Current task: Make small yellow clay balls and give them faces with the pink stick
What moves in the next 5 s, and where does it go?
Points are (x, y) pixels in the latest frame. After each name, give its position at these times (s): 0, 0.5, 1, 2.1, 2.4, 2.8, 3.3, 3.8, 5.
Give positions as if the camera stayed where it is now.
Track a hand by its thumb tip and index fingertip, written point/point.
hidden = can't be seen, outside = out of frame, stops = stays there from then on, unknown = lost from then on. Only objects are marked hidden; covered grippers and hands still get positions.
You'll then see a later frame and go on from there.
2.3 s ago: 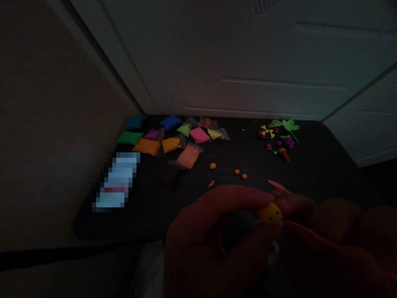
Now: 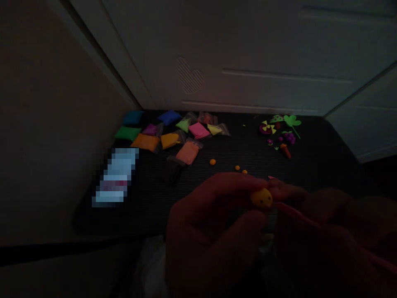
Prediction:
yellow clay ball with a face: (262, 198) (245, 174) (256, 189) (260, 201) (261, 201) (229, 184) (229, 182) stops
pink sculpting stick: hidden (348, 211) (304, 219) (292, 214) (289, 210) (302, 200) (264, 170) (257, 168) (257, 168)
left hand: (274, 210)/(272, 187) (245, 178)/(245, 167) (252, 185)/(251, 176) (256, 192)/(251, 190) (258, 194)/(253, 192) (226, 181)/(224, 180) (226, 181)/(224, 177) stops

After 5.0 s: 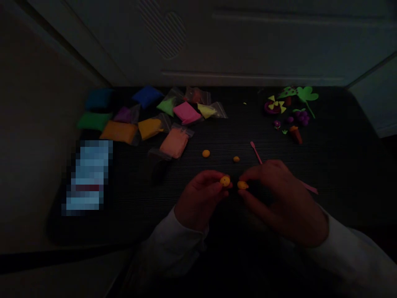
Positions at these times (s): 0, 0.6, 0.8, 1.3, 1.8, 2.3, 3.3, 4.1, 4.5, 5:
yellow clay ball with a face: (225, 180) (231, 188) (227, 182) (231, 180) (228, 179) (226, 176) (226, 177) (234, 185) stops
yellow clay ball with a face: (243, 185) (255, 167) (245, 162) (244, 163) (245, 165) (254, 176) (256, 179) (250, 184) stops
left hand: (224, 185)/(220, 176) (230, 189)/(230, 181) (226, 185)/(225, 175) (233, 188)/(231, 174) (230, 184)/(225, 173) (227, 180)/(224, 171) (226, 181)/(223, 171) (239, 196)/(232, 178) (238, 193)/(233, 175) (237, 193)/(232, 175)
right hand: (244, 193)/(241, 182) (253, 173)/(255, 164) (245, 166)/(249, 161) (256, 168)/(248, 157) (251, 166)/(246, 163) (259, 170)/(250, 167) (262, 184)/(254, 178) (251, 193)/(249, 179) (251, 195)/(253, 181) (253, 192)/(254, 173)

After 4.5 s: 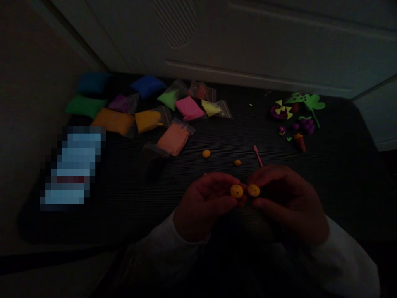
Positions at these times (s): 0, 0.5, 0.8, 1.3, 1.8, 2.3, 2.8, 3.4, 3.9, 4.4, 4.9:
right hand: (254, 205)/(258, 190) (256, 202)/(261, 182) (255, 198)/(262, 182) (252, 199)/(259, 183) (251, 199)/(256, 183) (249, 200)/(254, 183) (249, 202)/(263, 175) (248, 202)/(259, 178) (248, 201)/(257, 178) (250, 201)/(263, 175) (252, 201)/(265, 172)

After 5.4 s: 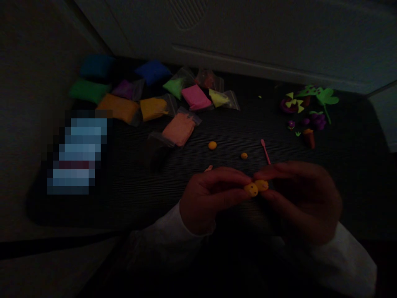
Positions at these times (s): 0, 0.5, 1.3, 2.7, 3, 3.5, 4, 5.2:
yellow clay ball with a face: (251, 190) (252, 190) (252, 187) (236, 149) stops
yellow clay ball with a face: (262, 185) (262, 187) (260, 183) (251, 154) stops
left hand: (249, 196)/(252, 183) (249, 198)/(253, 184) (248, 193)/(255, 181) (229, 154)/(231, 149) (228, 154)/(229, 148) (227, 156)/(228, 145) (210, 151)/(215, 141) (242, 181)/(241, 181)
right hand: (261, 196)/(280, 167) (263, 198)/(281, 166) (261, 193)/(271, 165) (257, 159)/(248, 148) (255, 159)/(249, 148) (255, 161)/(249, 149) (259, 164)/(255, 147) (263, 162)/(258, 157)

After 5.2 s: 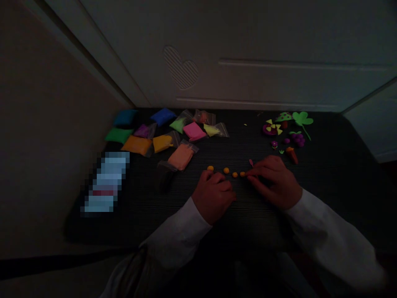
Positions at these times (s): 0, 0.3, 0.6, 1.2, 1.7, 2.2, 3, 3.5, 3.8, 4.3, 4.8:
left hand: (236, 197)/(236, 198) (235, 193)/(236, 194) (224, 182)/(223, 177) (209, 169)/(205, 160) (207, 168)/(206, 159) (209, 172)/(206, 157) (209, 170)/(208, 159) (227, 185)/(225, 172) (229, 188)/(230, 172) (228, 186)/(226, 167) (202, 165)/(202, 153)

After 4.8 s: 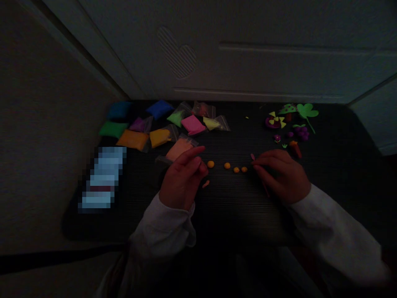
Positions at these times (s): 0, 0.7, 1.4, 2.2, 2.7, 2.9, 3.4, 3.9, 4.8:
left hand: (202, 159)/(202, 147) (211, 166)/(206, 153) (203, 161)/(198, 160) (198, 158)/(198, 165) (201, 162)/(195, 169) (203, 165)/(197, 169) (201, 160)/(204, 162) (192, 151)/(189, 172) (207, 166)/(204, 169)

